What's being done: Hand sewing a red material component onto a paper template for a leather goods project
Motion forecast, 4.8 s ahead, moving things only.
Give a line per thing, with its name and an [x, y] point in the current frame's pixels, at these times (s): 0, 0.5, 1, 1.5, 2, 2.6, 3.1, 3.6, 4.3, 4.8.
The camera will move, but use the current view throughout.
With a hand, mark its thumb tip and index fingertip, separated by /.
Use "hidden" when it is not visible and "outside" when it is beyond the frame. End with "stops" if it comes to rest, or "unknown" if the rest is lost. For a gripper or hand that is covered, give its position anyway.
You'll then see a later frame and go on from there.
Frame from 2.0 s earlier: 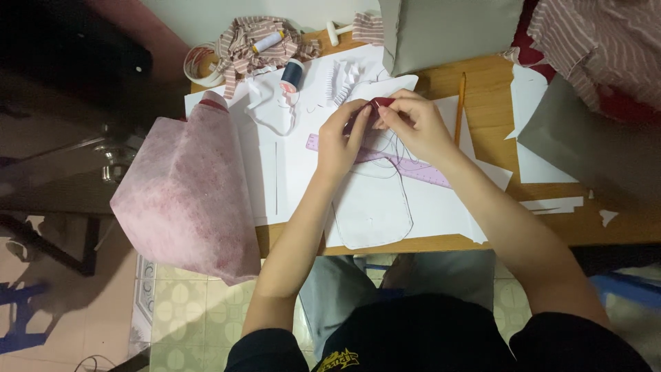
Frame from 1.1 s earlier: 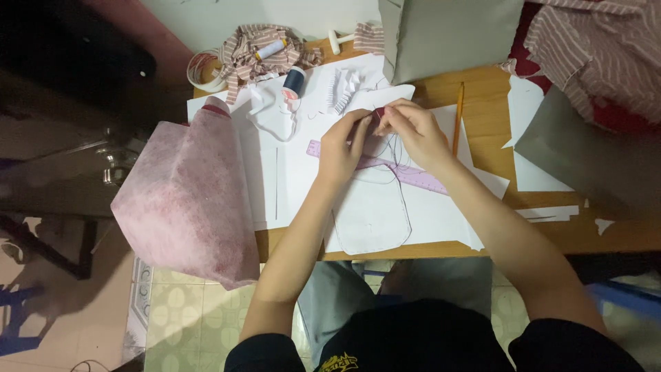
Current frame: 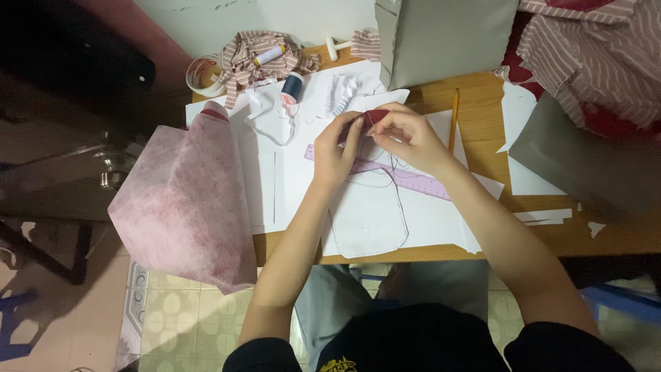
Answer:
right hand: [376, 139]/[378, 136] [379, 134]/[377, 135] [381, 132]/[377, 134] [378, 132]/[377, 133] [382, 127]/[381, 130] [382, 124]/[381, 128] [389, 113]/[391, 114] [377, 126]/[377, 120] [384, 124]/[382, 122] [378, 129]/[377, 126]

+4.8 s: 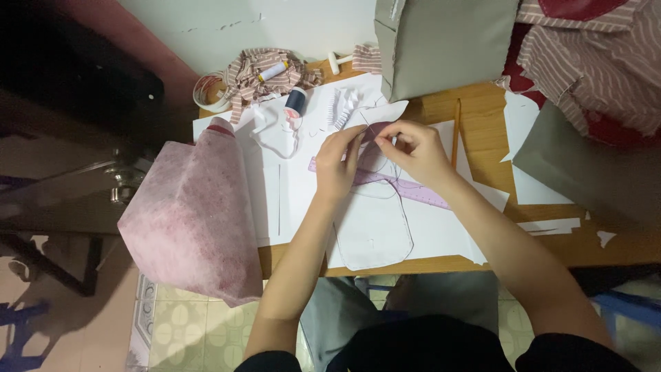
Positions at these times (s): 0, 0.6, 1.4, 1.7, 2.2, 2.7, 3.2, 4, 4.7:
white paper template: [380, 114] [378, 113] [369, 118] [365, 119] [365, 117] [364, 117] [363, 117] [370, 118] [362, 119]
red leather piece: [377, 129] [378, 130] [374, 148] [376, 150] [376, 152] [375, 153] [373, 153] [373, 154] [367, 152]
sewing needle with dark thread: [372, 134] [374, 134] [377, 133] [378, 134] [386, 131] [385, 131] [383, 129] [384, 129] [402, 116]
left hand: [361, 134]/[365, 127] [359, 135]/[365, 127] [367, 143]/[375, 139] [366, 145]/[376, 143] [371, 147]/[380, 143] [369, 148]/[380, 144] [372, 145]/[379, 140] [377, 147]/[380, 145] [361, 140]/[364, 139]
right hand: [380, 142]/[379, 138] [393, 125]/[390, 121] [382, 138]/[382, 134] [381, 139]/[381, 134] [388, 127]/[389, 127] [387, 126]/[389, 130] [384, 127]/[384, 125] [383, 138]/[382, 140] [414, 99]/[411, 104]

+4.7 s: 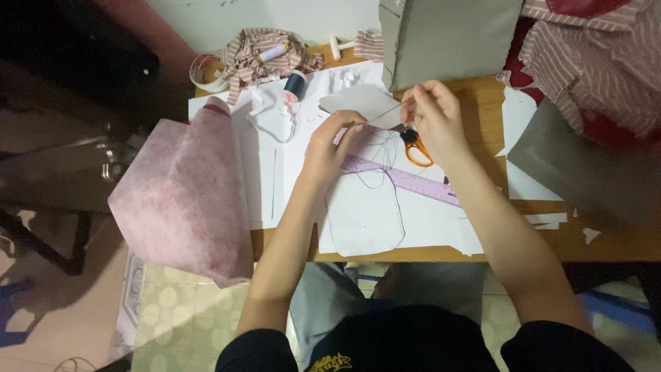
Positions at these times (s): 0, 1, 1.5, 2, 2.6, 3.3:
white paper template: [364, 103] outside outside outside outside outside
red leather piece: [367, 136] [334, 96] [300, 52] [317, 53] [309, 36] outside
left hand: [361, 124]/[364, 123] [334, 94]/[333, 64] [323, 100]/[266, 71] [349, 105]/[322, 60] [303, 111]/[312, 135] [54, 184]/[83, 205]
right hand: [416, 86]/[413, 92] [409, 49]/[403, 57] [462, 65]/[451, 76] [475, 49]/[469, 58] [464, 29]/[454, 43] outside

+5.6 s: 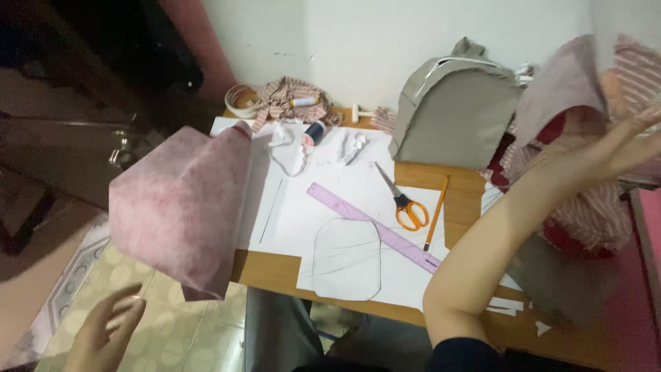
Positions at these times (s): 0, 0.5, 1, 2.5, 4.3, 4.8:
white paper template: [630, 46] [474, 52] [418, 32] [380, 41] [281, 19] [265, 14]
red leather piece: [563, 88] [417, 159] [326, 116] [294, 104] [240, 93] [225, 84]
left hand: [139, 306]/[139, 288] [407, 187]/[429, 173] [363, 134]/[361, 155] [353, 117]/[313, 141] [285, 91]/[285, 109] [276, 84]/[266, 114]
right hand: [653, 116]/outside [550, 150]/[555, 138] [488, 144]/[472, 144] [536, 116]/[532, 114] unknown

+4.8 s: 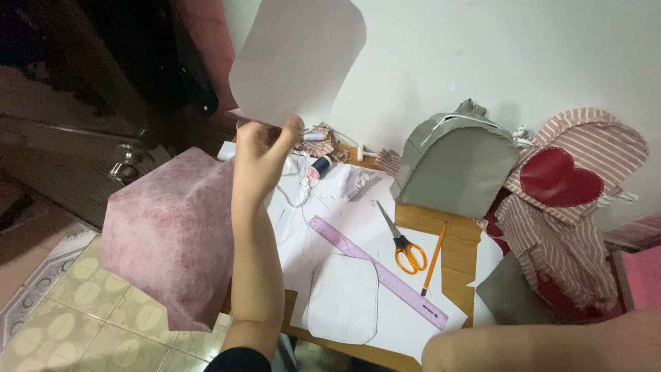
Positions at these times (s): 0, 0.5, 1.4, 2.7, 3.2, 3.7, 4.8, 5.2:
white paper template: [296, 60] [383, 104] [375, 88] [268, 54] [287, 61] [302, 54] [385, 115] [428, 146]
red leather piece: [248, 117] [326, 174] [320, 169] hidden hidden [256, 118] [334, 157] [368, 173]
sewing needle with dark thread: hidden hidden [433, 208] hidden hidden hidden [402, 189] hidden
left hand: [296, 122]/[283, 149] [345, 161]/[342, 163] [349, 160]/[336, 179] [280, 118]/[277, 137] [285, 119]/[276, 145] [303, 123]/[283, 149] [392, 171]/[393, 166] [391, 181]/[392, 167]

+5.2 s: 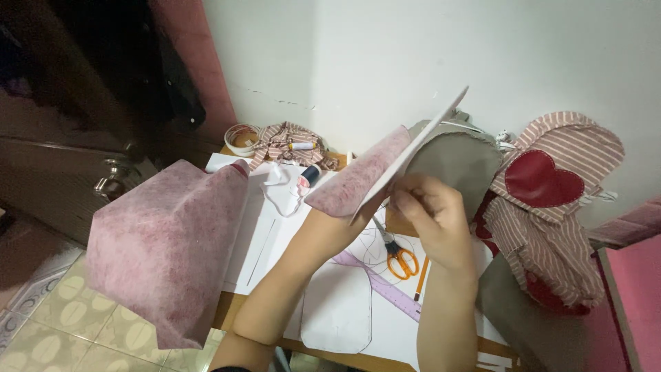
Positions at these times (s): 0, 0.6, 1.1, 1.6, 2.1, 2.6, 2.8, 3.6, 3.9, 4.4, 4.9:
white paper template: [415, 147] [366, 118] [381, 148] [426, 166] [427, 160] [425, 157] [420, 156] [456, 146] [486, 140] [509, 143] [539, 135]
red leather piece: [358, 176] [380, 188] [378, 201] [382, 172] [399, 177] [401, 172] [401, 174] [427, 160] [455, 155] [475, 165] [498, 156]
sewing needle with dark thread: hidden hidden hidden [382, 167] [384, 186] [391, 185] [389, 191] hidden hidden hidden hidden
left hand: [381, 182]/[381, 168] [371, 158]/[373, 171] [353, 149]/[389, 188] [380, 182]/[385, 169] [382, 198]/[386, 194] [372, 209]/[389, 184] [370, 203]/[392, 181] [343, 189]/[356, 216] [294, 196]/[319, 190] [131, 200]/[185, 176] [194, 229]/[219, 230]
right hand: [398, 192]/[394, 200] [424, 179]/[418, 185] [412, 185]/[411, 184] [416, 181]/[417, 181] [437, 179]/[437, 182] [448, 185]/[449, 188] [438, 189]/[438, 191] [481, 175]/[473, 176] [517, 173]/[508, 171] [537, 175]/[523, 175] [564, 178]/[549, 174]

